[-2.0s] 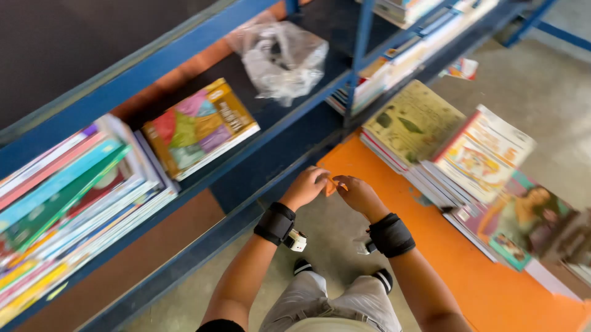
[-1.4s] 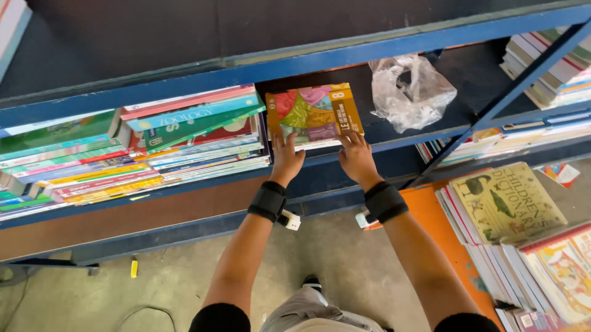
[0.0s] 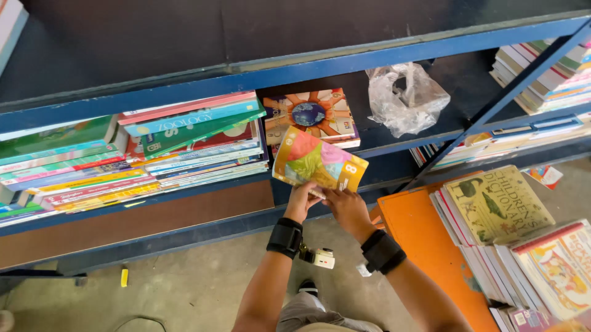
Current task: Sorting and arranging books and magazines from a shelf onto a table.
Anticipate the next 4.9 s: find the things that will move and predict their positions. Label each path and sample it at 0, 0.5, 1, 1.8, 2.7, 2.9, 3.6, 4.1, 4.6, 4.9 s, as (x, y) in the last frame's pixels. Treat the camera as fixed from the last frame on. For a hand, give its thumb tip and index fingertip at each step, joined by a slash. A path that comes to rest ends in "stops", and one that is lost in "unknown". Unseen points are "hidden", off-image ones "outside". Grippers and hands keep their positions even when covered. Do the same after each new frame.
mustard TLE textbook with multicolored cover: (319, 162) (388, 210) (456, 301) outside outside outside outside outside (527, 286) (500, 240)
left hand: (313, 182)/(317, 182) (371, 218)/(372, 213) (436, 281)/(434, 275) outside outside outside outside outside/(542, 325) (564, 280)/(569, 268) (527, 231)/(532, 221)
right hand: (324, 202)/(326, 191) (403, 222)/(421, 205) (477, 320)/(476, 315) outside outside outside outside outside outside (572, 284)/(566, 283)

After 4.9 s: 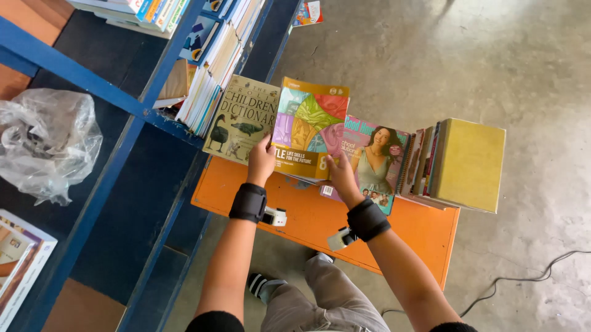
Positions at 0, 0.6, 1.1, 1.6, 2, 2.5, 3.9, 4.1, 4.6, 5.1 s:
mustard TLE textbook with multicolored cover: (309, 129) (310, 127) (314, 126) (316, 125) (321, 120) (330, 122) stops
textbook with globe and hands cover: (11, 258) (11, 258) (11, 258) (11, 258) (11, 258) (11, 258) (36, 245) (35, 248) (52, 249) (98, 264)
left hand: (274, 145)/(271, 132) (274, 142)/(270, 130) (280, 138)/(275, 131) (281, 139)/(275, 131) (284, 164)/(274, 142) (185, 223)/(187, 213) (44, 318)/(16, 313) (41, 324)/(15, 318) (45, 329)/(55, 318) (59, 317)/(79, 295)
right hand: (327, 156)/(328, 155) (320, 162)/(340, 144) (322, 159)/(336, 147) (322, 160)/(336, 148) (308, 171)/(319, 141) (191, 225)/(174, 208) (43, 300)/(21, 292) (41, 296)/(10, 294) (57, 292)/(37, 291) (83, 327)/(67, 325)

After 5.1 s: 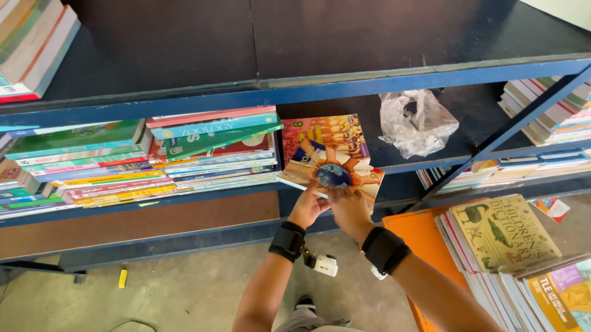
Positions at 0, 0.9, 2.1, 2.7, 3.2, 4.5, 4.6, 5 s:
textbook with globe and hands cover: (332, 175) (390, 211) (543, 326) (562, 275) (557, 274) (548, 272) (552, 275) (569, 294)
left hand: (316, 180)/(325, 181) (379, 207)/(390, 199) (512, 305)/(516, 293) (521, 256)/(528, 247) (519, 256)/(525, 248) (502, 256)/(499, 247) (506, 265)/(500, 248) (461, 265)/(461, 256)
right hand: (337, 203)/(333, 192) (418, 237)/(412, 232) outside (575, 323)/(585, 313) (544, 313)/outside (542, 318)/(584, 315) (542, 323)/(577, 313) (482, 283)/(492, 266)

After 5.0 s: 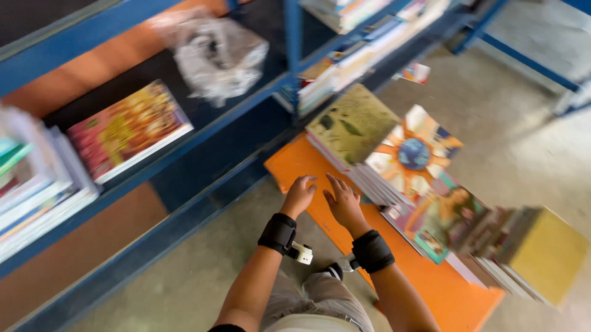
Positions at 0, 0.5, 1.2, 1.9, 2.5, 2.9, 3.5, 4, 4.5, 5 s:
red Afro-Asian Literature textbook: (129, 131) (129, 131) (130, 140) (120, 144) (125, 154) (137, 171) (165, 191) (267, 219) (368, 256) (439, 245)
left hand: (315, 185)/(315, 177) (177, 196)/(173, 186) (147, 186)/(119, 163) (129, 193)/(117, 169) (159, 197)/(151, 191) (140, 193)/(154, 186) (165, 197)/(169, 190) (249, 224)/(257, 211) (357, 243)/(364, 238) (408, 239)/(409, 218)
right hand: (325, 193)/(329, 175) (205, 209)/(198, 197) (155, 178)/(141, 151) (148, 176)/(136, 157) (155, 171)/(130, 158) (157, 194)/(137, 180) (200, 205)/(209, 181) (295, 227)/(296, 218) (383, 285)/(385, 267) (438, 283)/(437, 273)

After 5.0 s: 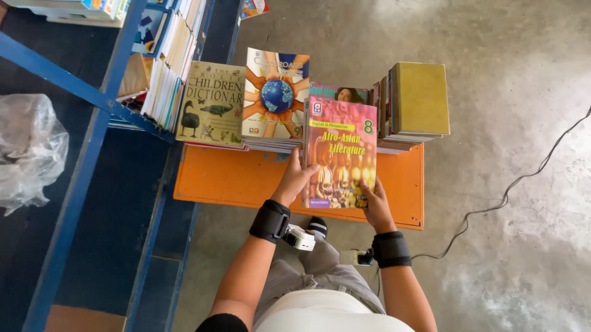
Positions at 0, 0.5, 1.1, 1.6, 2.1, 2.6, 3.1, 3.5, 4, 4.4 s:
red Afro-Asian Literature textbook: (341, 153) (308, 82) (287, 88) (290, 87) (291, 86) (288, 92) (296, 107) stops
left hand: (317, 165)/(309, 145) (280, 98)/(264, 75) (260, 125)/(248, 107) (260, 123)/(249, 111) (260, 117)/(255, 111) (258, 122)/(249, 115) (239, 143)/(229, 130) (195, 216)/(195, 198) outside/(134, 322) outside
right hand: (364, 180)/(360, 172) (333, 115)/(328, 109) (296, 145)/(313, 107) (296, 143)/(309, 102) (293, 141)/(310, 103) (292, 146)/(308, 106) (274, 171)/(277, 137) (194, 233)/(187, 214) outside outside

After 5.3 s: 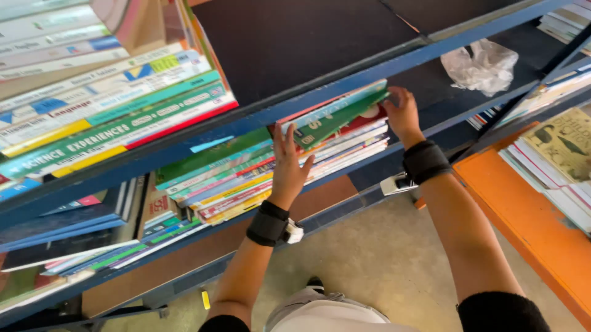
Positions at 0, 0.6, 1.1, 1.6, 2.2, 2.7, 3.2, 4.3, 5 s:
stack of textbooks with purple top cover: (331, 105) (331, 118) (325, 124) (326, 123) (341, 134) (335, 130) (331, 132) (363, 117) (369, 128)
left hand: (314, 156)/(290, 124) (287, 111)/(290, 116) (318, 125)/(281, 125) (318, 124)/(302, 125) (308, 147)/(295, 144) (299, 156)/(295, 144) (286, 153)/(286, 137) (289, 128)/(307, 128) (330, 147)/(322, 137)
right hand: (388, 101)/(389, 90) (370, 72)/(368, 77) (384, 76)/(379, 80) (393, 70)/(384, 70) (451, 106)/(427, 103) (428, 83)/(404, 88) (427, 106)/(412, 100) (440, 107)/(420, 107) (444, 109)/(433, 100)

